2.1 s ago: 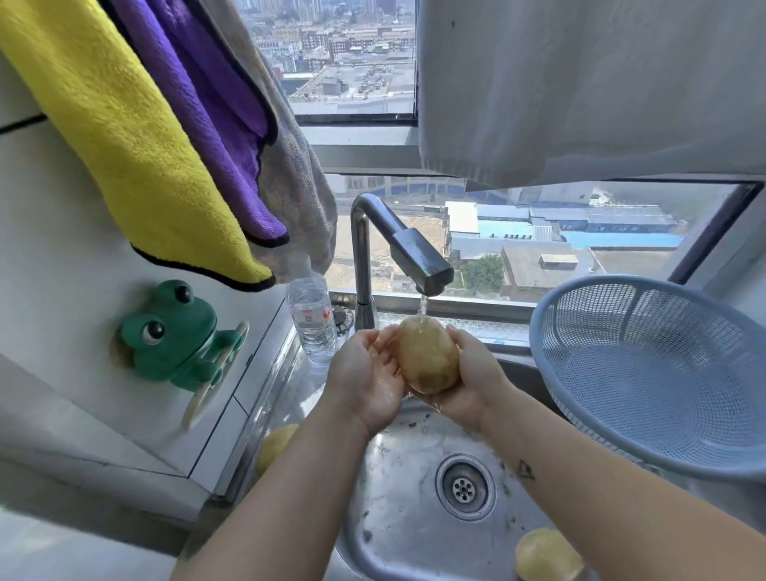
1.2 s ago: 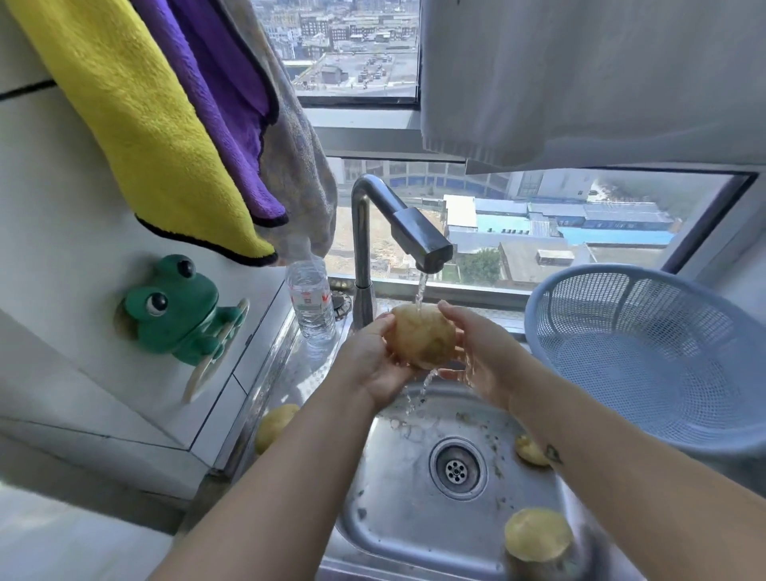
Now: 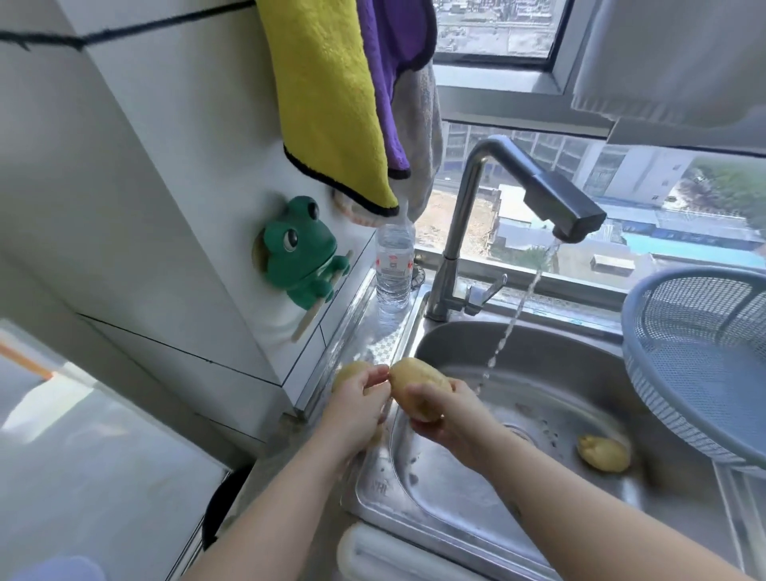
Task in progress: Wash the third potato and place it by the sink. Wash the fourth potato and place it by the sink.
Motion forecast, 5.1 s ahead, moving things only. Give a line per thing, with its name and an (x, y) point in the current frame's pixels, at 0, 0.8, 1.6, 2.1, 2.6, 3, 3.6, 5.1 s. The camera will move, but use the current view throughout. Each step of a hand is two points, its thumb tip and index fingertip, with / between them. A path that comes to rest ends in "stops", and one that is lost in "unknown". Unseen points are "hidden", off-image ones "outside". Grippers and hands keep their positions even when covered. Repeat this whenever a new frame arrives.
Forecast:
round yellow potato: (419, 388) (390, 351) stops
small oblong potato: (604, 453) (604, 453) (604, 453) (589, 444) (559, 437) (511, 384) (500, 360) (527, 359)
left hand: (391, 380)/(393, 364) (369, 390)/(371, 367) (458, 403)/(457, 387) (530, 435)/(528, 427) (522, 438)/(516, 427) (486, 370)/(511, 384) (483, 339)/(492, 341) (509, 341)/(529, 327)
right hand: (403, 387)/(416, 382) (401, 349)/(403, 352) (477, 434)/(468, 421) (599, 454)/(590, 427) (545, 450)/(555, 431) (487, 375)/(498, 369) (511, 330)/(486, 341) (531, 322)/(509, 332)

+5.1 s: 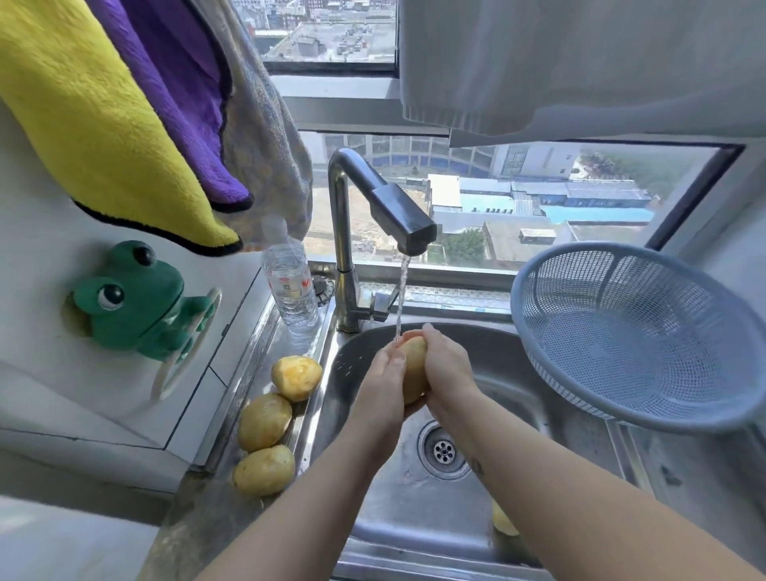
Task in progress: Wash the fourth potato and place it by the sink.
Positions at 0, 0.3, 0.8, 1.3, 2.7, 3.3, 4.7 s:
small oblong potato: (414, 368) (396, 361) (398, 369) (394, 361) (399, 379) (396, 362) (386, 346)
left hand: (399, 351)/(417, 333) (422, 355)/(425, 352) (392, 329)/(412, 348) (416, 359)/(398, 334) (422, 367)/(427, 372) (416, 372)/(402, 334) (416, 361)/(412, 323)
right hand: (422, 326)/(400, 341) (409, 328)/(389, 328) (394, 339)/(402, 323) (417, 331)/(391, 344) (414, 331)/(386, 348) (406, 324)/(381, 338) (380, 325)/(377, 319)

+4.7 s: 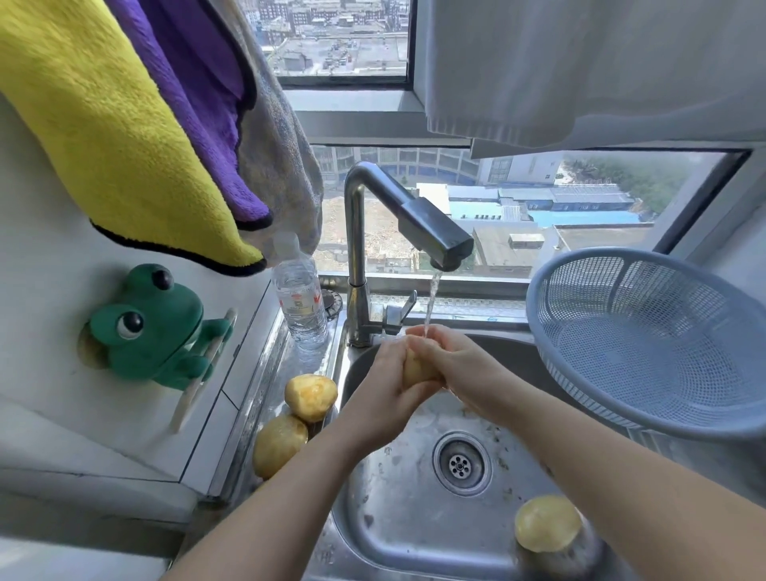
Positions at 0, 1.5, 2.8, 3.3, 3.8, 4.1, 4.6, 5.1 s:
small oblong potato: (418, 365) (422, 366) (439, 353) (444, 346) (444, 358) (445, 360) (446, 349) (444, 341)
left hand: (442, 378)/(435, 337) (449, 379)/(436, 340) (407, 317)/(428, 325) (469, 349)/(436, 313) (416, 321)/(437, 324) (411, 329)/(436, 327) (422, 298)/(442, 329) (432, 329)/(440, 316)
right hand: (404, 341)/(397, 335) (413, 338)/(406, 340) (430, 369)/(433, 328) (462, 324)/(427, 353) (424, 385)/(442, 323) (436, 350)/(431, 355) (432, 340)/(435, 360) (454, 319)/(446, 372)

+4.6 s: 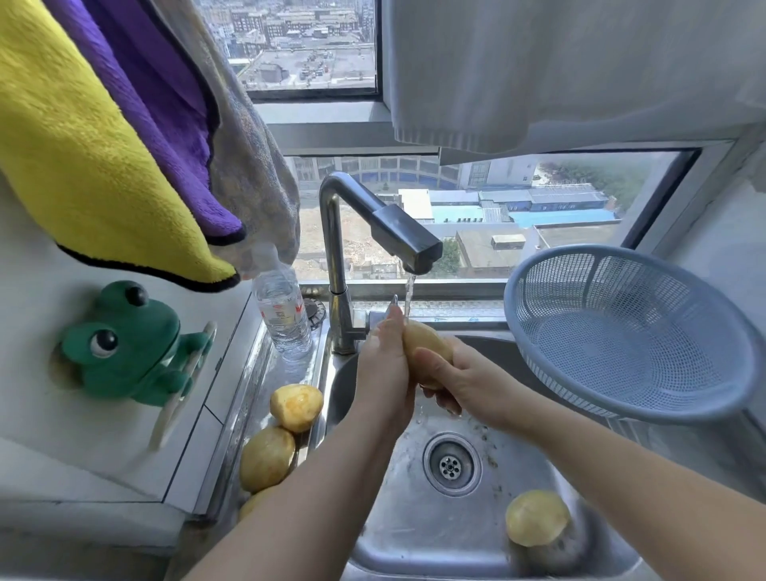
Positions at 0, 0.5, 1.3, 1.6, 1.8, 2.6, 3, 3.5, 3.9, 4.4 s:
small oblong potato: (426, 350) (424, 343) (405, 357) (436, 356) (439, 362) (429, 359) (432, 356) (403, 355) (393, 346) (419, 350)
left hand: (400, 302)/(422, 331) (411, 331)/(419, 319) (382, 333)/(389, 321) (407, 326)/(425, 310) (423, 330)/(434, 312) (399, 312)/(429, 311) (431, 330)/(430, 308) (387, 318)/(400, 321) (356, 297)/(401, 323) (402, 339)/(424, 338)
right hand: (410, 342)/(416, 362) (432, 320)/(427, 373) (399, 360)/(397, 335) (438, 321)/(419, 355) (434, 327)/(413, 366) (421, 330)/(412, 372) (420, 339)/(417, 364) (398, 326)/(403, 359) (381, 358)/(395, 323) (405, 301)/(406, 331)

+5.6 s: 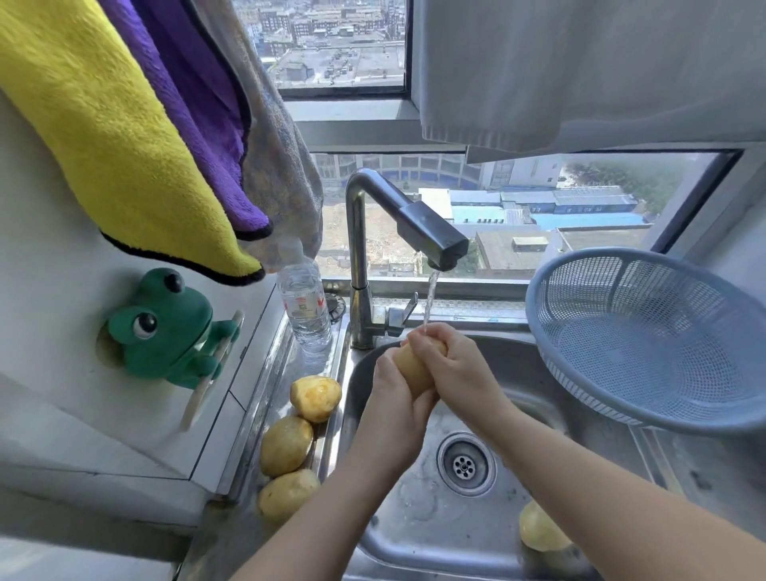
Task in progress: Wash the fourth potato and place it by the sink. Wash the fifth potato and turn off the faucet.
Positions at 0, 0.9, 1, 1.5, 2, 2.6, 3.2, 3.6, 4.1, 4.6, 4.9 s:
small oblong potato: (415, 364) (425, 364) (421, 365) (417, 353) (432, 369) (436, 343) (435, 474) (318, 459) (264, 453) (261, 464) (264, 464)
left hand: (432, 384)/(413, 350) (418, 325)/(440, 347) (404, 329)/(444, 355) (426, 335)/(443, 361) (410, 326)/(441, 369) (405, 330)/(421, 324) (404, 449)/(403, 424) (286, 459)/(287, 442) (255, 472)/(243, 438) (248, 485)/(242, 443) (250, 481)/(243, 440)
right hand: (407, 334)/(403, 339) (411, 317)/(393, 336) (413, 311)/(388, 330) (394, 349)/(396, 318) (422, 321)/(409, 333) (438, 353)/(436, 326) (431, 496)/(432, 447) (303, 485)/(326, 433) (260, 471)/(261, 419) (250, 488)/(241, 433) (257, 486)/(245, 434)

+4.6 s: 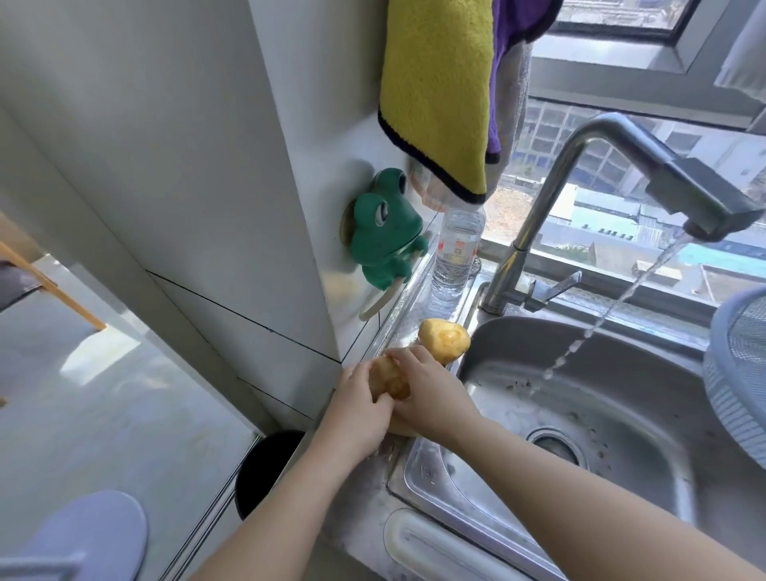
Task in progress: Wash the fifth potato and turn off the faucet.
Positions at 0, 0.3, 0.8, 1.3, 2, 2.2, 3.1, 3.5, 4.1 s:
large pale oval potato: (642, 557) (642, 557) (642, 557) (636, 555) (582, 413) (564, 393) (564, 375) (555, 385) (555, 375)
left hand: (383, 388)/(381, 352) (388, 385)/(385, 349) (547, 438)/(545, 425) (597, 468)/(583, 456) (567, 382)/(576, 390) (557, 362)/(564, 364) (586, 352)/(575, 352) (545, 338)/(553, 364) (554, 341)/(569, 369)
right hand: (384, 391)/(383, 344) (392, 391)/(388, 346) (547, 466)/(543, 452) outside/(630, 531) (577, 380)/(570, 396) (576, 364)/(569, 365) (597, 342)/(572, 330) (547, 338)/(542, 329) (560, 325)/(553, 336)

